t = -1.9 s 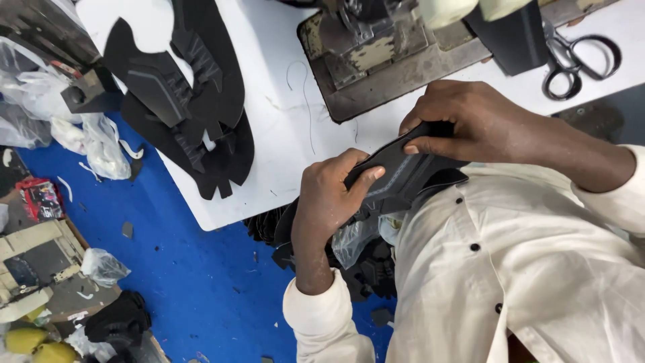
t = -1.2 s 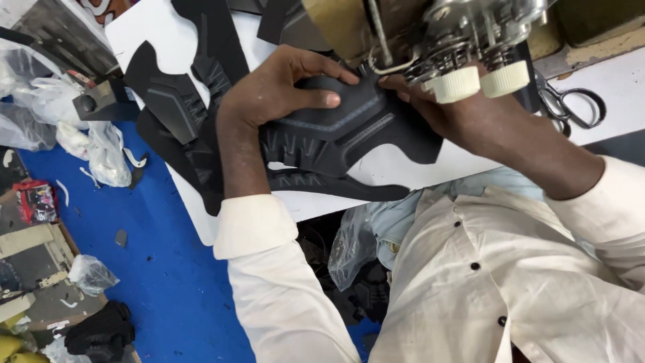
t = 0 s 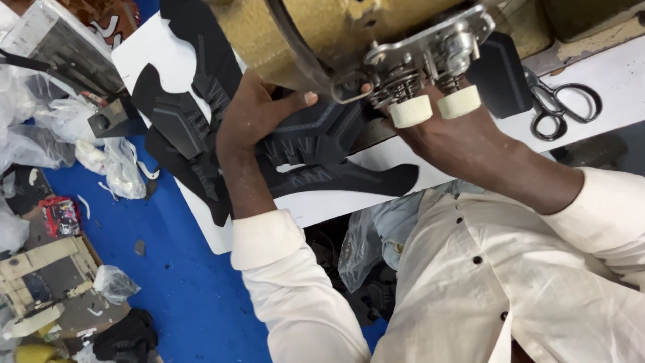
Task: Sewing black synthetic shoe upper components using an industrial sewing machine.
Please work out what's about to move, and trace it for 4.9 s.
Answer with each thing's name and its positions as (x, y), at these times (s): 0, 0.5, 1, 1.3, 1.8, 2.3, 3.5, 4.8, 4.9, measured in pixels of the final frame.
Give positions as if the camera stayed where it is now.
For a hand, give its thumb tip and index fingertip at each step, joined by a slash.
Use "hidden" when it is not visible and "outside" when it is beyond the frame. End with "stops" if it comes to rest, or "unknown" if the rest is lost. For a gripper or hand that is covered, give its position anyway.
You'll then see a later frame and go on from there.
black shoe upper with side panels: (312, 141) (390, 165) (405, 158) (395, 156) (392, 153) (386, 146) (405, 148) (375, 100) (375, 100)
left hand: (314, 101)/(308, 74) (349, 120)/(336, 105) (348, 115)/(332, 97) (355, 129)/(331, 100) (342, 124)/(325, 100) (332, 114)/(315, 95) (346, 118)/(317, 98) (339, 140)/(304, 124) (329, 137)/(288, 123)
right hand: (398, 125)/(371, 91) (426, 93)/(422, 74) (423, 127)/(418, 93) (420, 133)/(418, 98) (416, 124)/(414, 109) (411, 106)/(414, 85) (396, 86)/(388, 60) unknown

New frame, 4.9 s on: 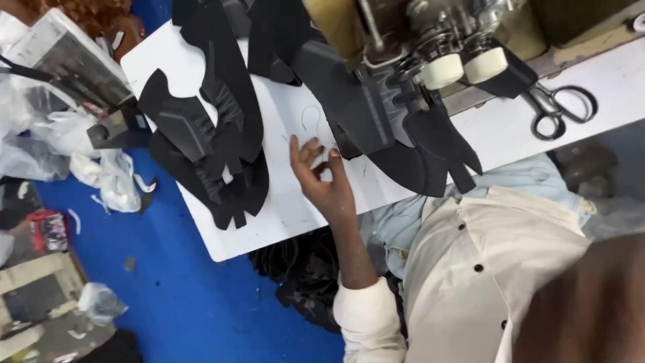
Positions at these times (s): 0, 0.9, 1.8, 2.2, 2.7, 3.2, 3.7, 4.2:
black shoe upper with side panels: (388, 109) (388, 109) (388, 109) (388, 109) (394, 116) (366, 99) (369, 95) (381, 105)
black-handled metal scissors: (551, 104) (583, 207) (361, 124) (532, 155) (532, 94) stops
black stitched shoe upper: (270, 45) (271, 39) (276, 42) outside hidden hidden hidden hidden
left hand: (338, 145)/(299, 130) (321, 79)/(318, 66) (311, 86)/(313, 78) (208, 43)/(216, 38) (363, 138)/(339, 117) (369, 134)/(330, 115) (355, 125)/(322, 108) (348, 112)/(320, 94)

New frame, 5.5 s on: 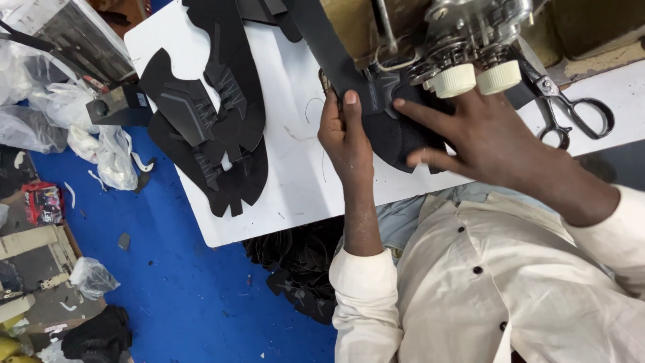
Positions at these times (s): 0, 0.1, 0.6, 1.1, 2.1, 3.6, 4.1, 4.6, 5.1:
black shoe upper with side panels: (383, 101) (394, 102) (425, 98) (432, 106) (480, 79) (591, 22) (622, 23) (304, 33) (284, 182)
black angular overlay panel: (519, 89) (519, 89) (519, 89) (519, 89) (519, 89) (519, 89) (503, 83) (489, 78) (504, 71)
left hand: (349, 91)/(356, 79) (353, 94)/(356, 81) (365, 82)/(347, 57) (369, 95)/(353, 71) (371, 104)/(361, 95) (338, 95)/(342, 103) (347, 84)/(345, 76) (339, 79)/(340, 75) (279, 123)/(225, 115)
right hand: (424, 158)/(411, 109) (415, 178)/(404, 114) (446, 160)/(407, 120) (454, 53)/(449, 38) (452, 33)/outside (469, 84)/(478, 52) (473, 47)/(469, 30) (496, 112)/(498, 83) (515, 95)/(533, 57)

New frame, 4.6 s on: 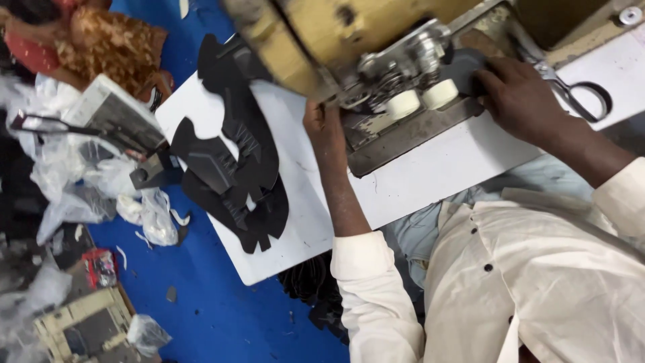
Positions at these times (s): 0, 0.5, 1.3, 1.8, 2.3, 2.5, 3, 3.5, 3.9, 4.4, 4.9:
black shoe upper with side panels: (257, 61) (250, 162) (250, 162) (250, 162) hidden hidden hidden hidden hidden hidden hidden
black shoe upper with one side panel: (230, 151) (218, 140) (263, 70) (270, 128) stops
black U-shaped shoe upper: (247, 217) (247, 217) (247, 217) (266, 203) (325, 207) (343, 213) (349, 213) (344, 204) (336, 205) (301, 233) (321, 232)
black angular overlay panel: (466, 73) (489, 55) (465, 145) (470, 164) (427, 164) (407, 163) (359, 181) (349, 205) (346, 204) (331, 224) (357, 207)
left hand: (329, 99)/(330, 96) (286, 148)/(238, 149) (303, 70)/(286, 44) (328, 199)/(294, 200) (397, 211)/(370, 206) (366, 228)/(342, 234) (357, 229)/(357, 217) (344, 233)/(365, 222) (362, 224)/(357, 218) (340, 254)/(335, 238) (355, 246)/(344, 221)
right hand: (481, 101)/(475, 75) (494, 82)/(502, 45) (484, 154)/(472, 148) (487, 164)/(475, 159) (432, 186)/(418, 174) (410, 184)/(398, 172) (369, 205)/(348, 194) (360, 220)/(338, 214) (359, 223)/(333, 217) (353, 209)/(321, 165) (360, 203)/(334, 183)

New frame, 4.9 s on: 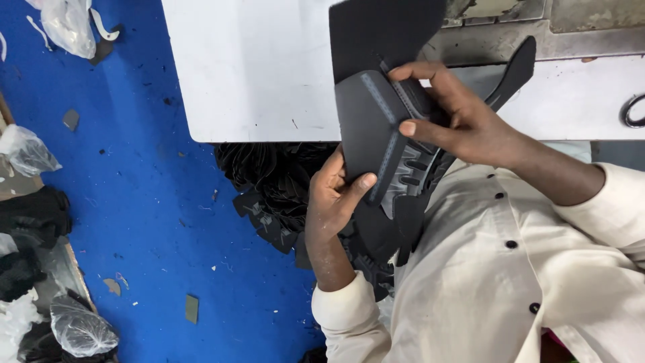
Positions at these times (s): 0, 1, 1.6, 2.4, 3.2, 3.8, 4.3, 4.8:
black U-shaped shoe upper: (403, 141) (414, 135) (421, 132) (467, 169) (426, 101) (412, 75) (410, 53) (409, 37)
black angular overlay panel: (370, 129) (374, 128) (383, 125) (436, 153) (449, 80) (436, 37) (435, 17) outside
left hand: (372, 174)/(363, 139) (369, 159)/(358, 124) (375, 117)/(367, 121) (434, 141)/(420, 135) (461, 65)/(473, 42) (453, 27)/(470, 2) (446, 3)/outside outside
right hand: (407, 124)/(391, 83) (411, 129)/(426, 59) (416, 137)/(425, 99) (472, 128)/(463, 111) (515, 67)/(522, 30) (546, 44)/outside (529, 46)/outside (479, 101)/outside

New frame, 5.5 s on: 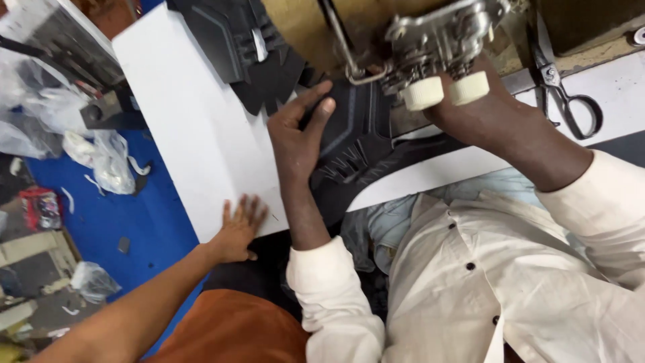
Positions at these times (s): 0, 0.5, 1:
black U-shaped shoe upper: (358, 151) (357, 151) (376, 149)
left hand: (332, 103)/(324, 86) (329, 103)/(322, 85) (348, 127)/(328, 94)
right hand: (425, 91)/(413, 73) (426, 93)/(401, 75) (403, 92)/(397, 91)

